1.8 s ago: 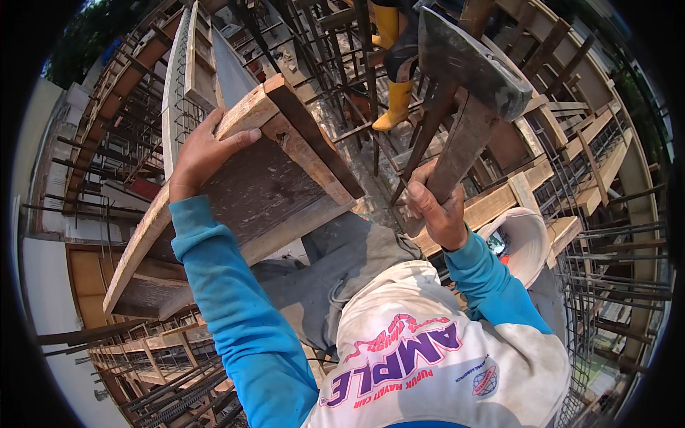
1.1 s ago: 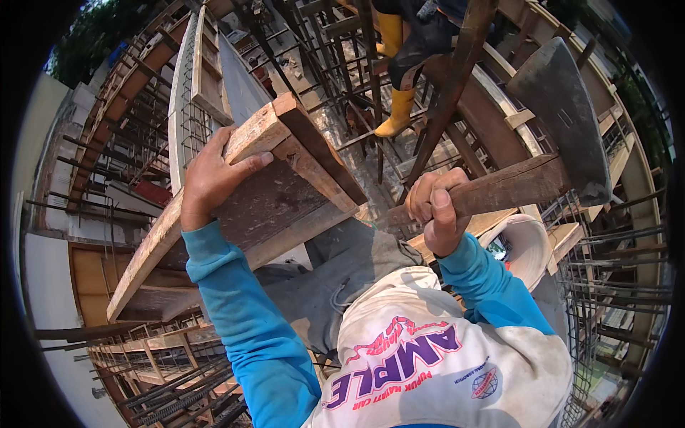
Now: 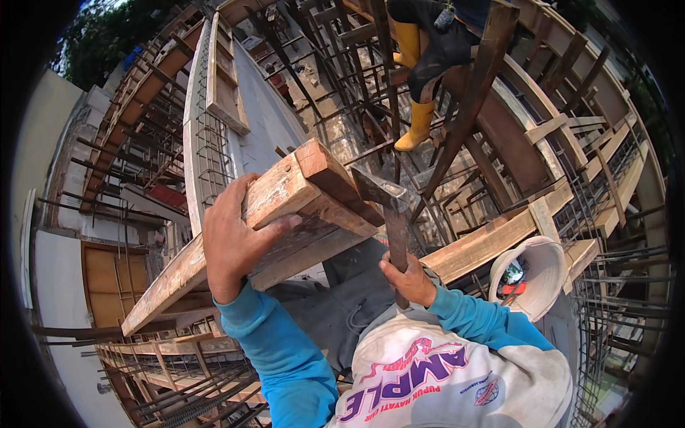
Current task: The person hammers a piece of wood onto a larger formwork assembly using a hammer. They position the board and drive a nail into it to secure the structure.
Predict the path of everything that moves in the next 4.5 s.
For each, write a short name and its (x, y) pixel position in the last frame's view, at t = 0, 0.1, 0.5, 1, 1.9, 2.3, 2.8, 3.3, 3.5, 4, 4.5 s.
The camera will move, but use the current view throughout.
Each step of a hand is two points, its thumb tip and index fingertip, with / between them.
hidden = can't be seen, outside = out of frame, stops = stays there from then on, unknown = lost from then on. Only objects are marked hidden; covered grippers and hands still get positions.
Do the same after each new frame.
wooden-handled hatchet hammer: (395, 221) (395, 224) (398, 227) (395, 233) (567, 234) (460, 166) (419, 177) (375, 188) (527, 197) (494, 154) (395, 183)
timber-framed plywood formwork panel: (262, 241) (262, 239) (264, 239) (259, 232) (277, 243) (278, 247) (279, 253) stops
left hand: (301, 222)/(258, 181) (302, 223)/(258, 181) (305, 231)/(258, 187) (306, 238)/(259, 193) (290, 219)/(253, 177) (282, 220)/(250, 184) stops
right hand: (382, 266)/(385, 269) (382, 265)/(385, 268) (382, 268)/(386, 270) (382, 268)/(384, 272) (456, 252)/(452, 259) (426, 258)/(425, 243) (413, 258)/(410, 257) (387, 261)/(384, 248) (413, 261)/(411, 255) (434, 252)/(431, 251) (405, 273)/(408, 274)

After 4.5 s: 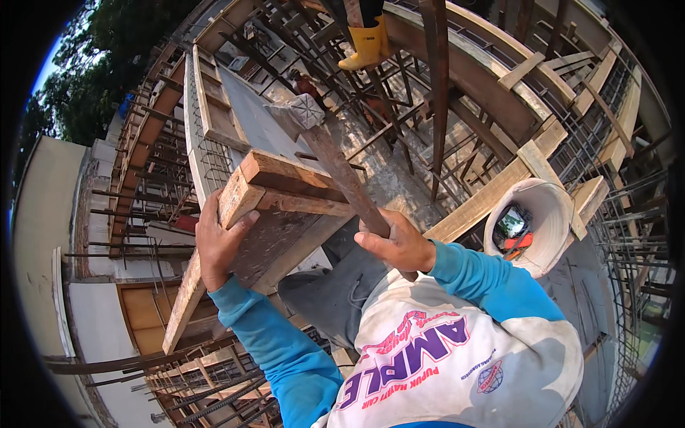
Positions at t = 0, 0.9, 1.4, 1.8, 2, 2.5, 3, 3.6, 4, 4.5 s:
wooden-handled hatchet hammer: (333, 158) (348, 187) (354, 185) (373, 163) (359, 91) (342, 150) (338, 154) (374, 132) (343, 168) (341, 180)
left hand: (255, 214)/(228, 190) (255, 207)/(229, 186) (258, 207)/(229, 185) (258, 207)/(230, 185) (249, 197)/(228, 181) (243, 181)/(229, 171) (246, 175)/(230, 166) stops
right hand: (360, 235)/(368, 237) (363, 239)/(366, 243) (369, 244)/(374, 241) (393, 224)/(386, 211) (372, 170)/(372, 156) (356, 217)/(362, 203) (353, 211)/(358, 204) (355, 210)/(362, 204) (351, 220)/(357, 212) (355, 227)/(362, 212)

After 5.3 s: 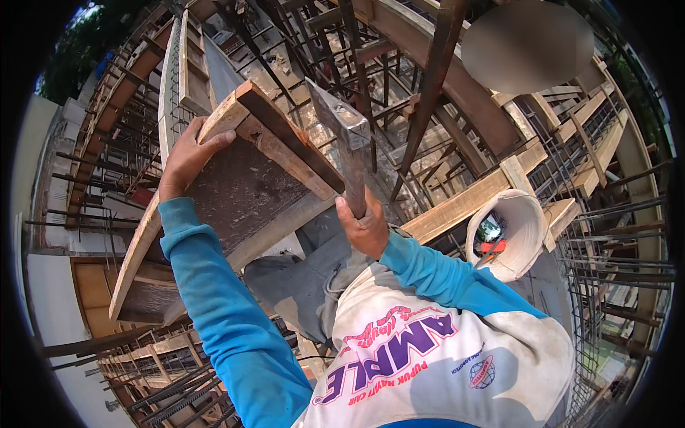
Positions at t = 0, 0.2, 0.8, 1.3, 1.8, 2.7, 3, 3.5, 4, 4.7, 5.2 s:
wooden-handled hatchet hammer: (352, 160) (325, 166) (330, 164) (363, 194) (364, 133) (462, 121) (347, 174) (328, 165) (334, 176) (378, 132) (330, 151)
timber-framed plywood formwork panel: (231, 201) (232, 201) (229, 200) (227, 203) (235, 203) (243, 213) (241, 214) (237, 215) stops
left hand: (233, 135)/(217, 126) (231, 136)/(215, 126) (233, 133)/(215, 127) (235, 138)/(213, 126) (237, 139)/(218, 129) (241, 181)/(207, 156) (240, 179)/(208, 155) (241, 182)/(207, 155) (243, 178)/(207, 150) (246, 180)/(209, 155) (242, 179)/(208, 156)
right hand: (343, 201)/(349, 192) (337, 204)/(339, 194) (342, 208)/(344, 198) (357, 218)/(362, 218) (350, 191)/(349, 187) (354, 194)/(354, 179) (354, 220)/(355, 219) (341, 221)/(340, 216) (343, 220)/(342, 211) (372, 200)/(376, 204) (344, 210)/(351, 215)

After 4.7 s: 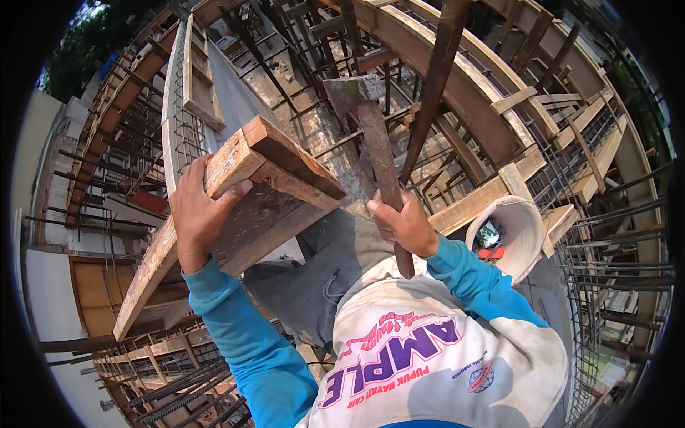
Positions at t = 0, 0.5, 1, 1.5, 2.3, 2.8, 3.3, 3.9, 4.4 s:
wooden-handled hatchet hammer: (378, 141) (332, 159) (327, 171) (367, 194) (361, 168) (327, 140) (335, 139) (346, 135) (382, 105)
timber-framed plywood formwork panel: (241, 219) (236, 218) (238, 219) (242, 220) (238, 210) (225, 215) (226, 225) (216, 242) (234, 220)
left hand: (249, 186)/(213, 160) (245, 185)/(212, 161) (246, 184)/(210, 159) (243, 181)/(209, 156) (253, 200)/(208, 165) (253, 232)/(206, 171) (144, 275)/(140, 269) (129, 291)/(139, 280) (130, 302)/(141, 288)
right hand: (371, 207)/(376, 211) (344, 217)/(351, 222) (339, 218)/(347, 221) (365, 226)/(368, 232) (349, 203)/(355, 201) (312, 197)/(307, 158) (319, 197)/(330, 178) (328, 191)/(330, 172) (354, 173)/(358, 146)

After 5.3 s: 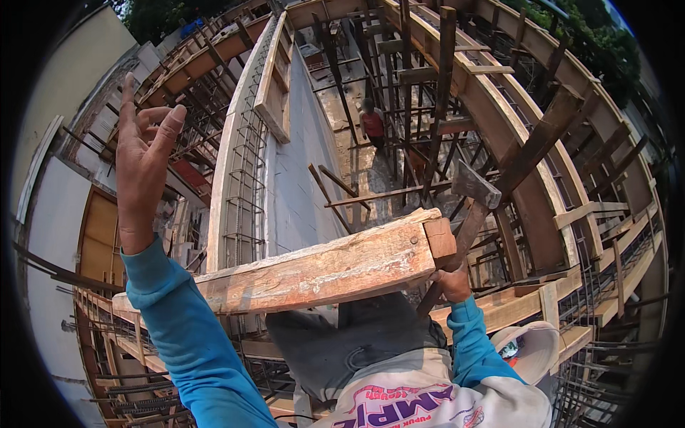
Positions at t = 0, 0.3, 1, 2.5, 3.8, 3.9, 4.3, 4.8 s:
wooden-handled hatchet hammer: (472, 223) (466, 225) (466, 244) (478, 255) (437, 272) (468, 275) (427, 272) (433, 282)
timber-framed plywood formwork panel: (305, 276) (321, 281) (316, 282) (337, 262) stops
left hand: (188, 120)/(149, 88) (348, 236)/(349, 211) (344, 229)/(339, 214) (345, 268)/(330, 201) (337, 217)/(330, 174) (341, 218)/(330, 175) (340, 221)/(331, 178) (344, 231)/(331, 185)
right hand: (427, 277)/(442, 260) (425, 278)/(440, 261) (430, 277)/(442, 271) (459, 282)/(457, 278) (429, 304)/(429, 291) (440, 309)/(440, 298) (418, 303)/(419, 294) (426, 314)/(429, 299)

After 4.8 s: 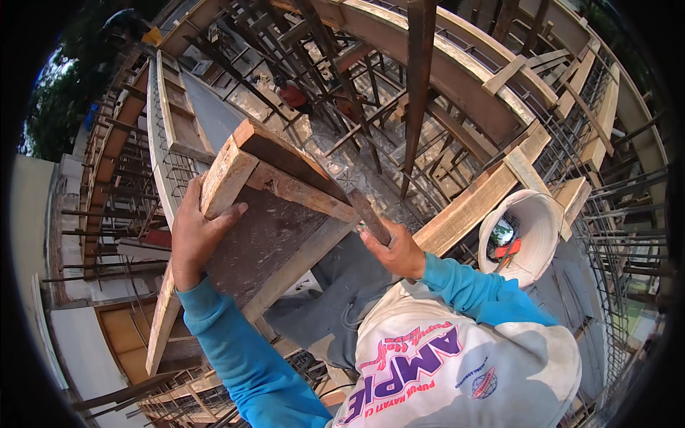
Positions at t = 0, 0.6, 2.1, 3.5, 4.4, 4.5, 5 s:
wooden-handled hatchet hammer: (364, 210) (381, 216) (362, 193) (490, 224) (419, 176) (463, 157) (389, 182)
timber-framed plywood formwork panel: (252, 238) (254, 243) (256, 257) (247, 257) (241, 262) (242, 263) (247, 255)
left hand: (242, 210)/(217, 179) (248, 235)/(213, 196) (248, 226)/(214, 192) (244, 210)/(213, 183) (244, 204)/(215, 177) (241, 206)/(212, 178) (235, 205)/(212, 185)
right hand: (373, 245)/(370, 228) (377, 257)/(382, 258) (382, 245)/(380, 226) (407, 242)/(408, 250) (421, 239)/(427, 240) (425, 226)/(430, 224) (388, 242)/(385, 235)

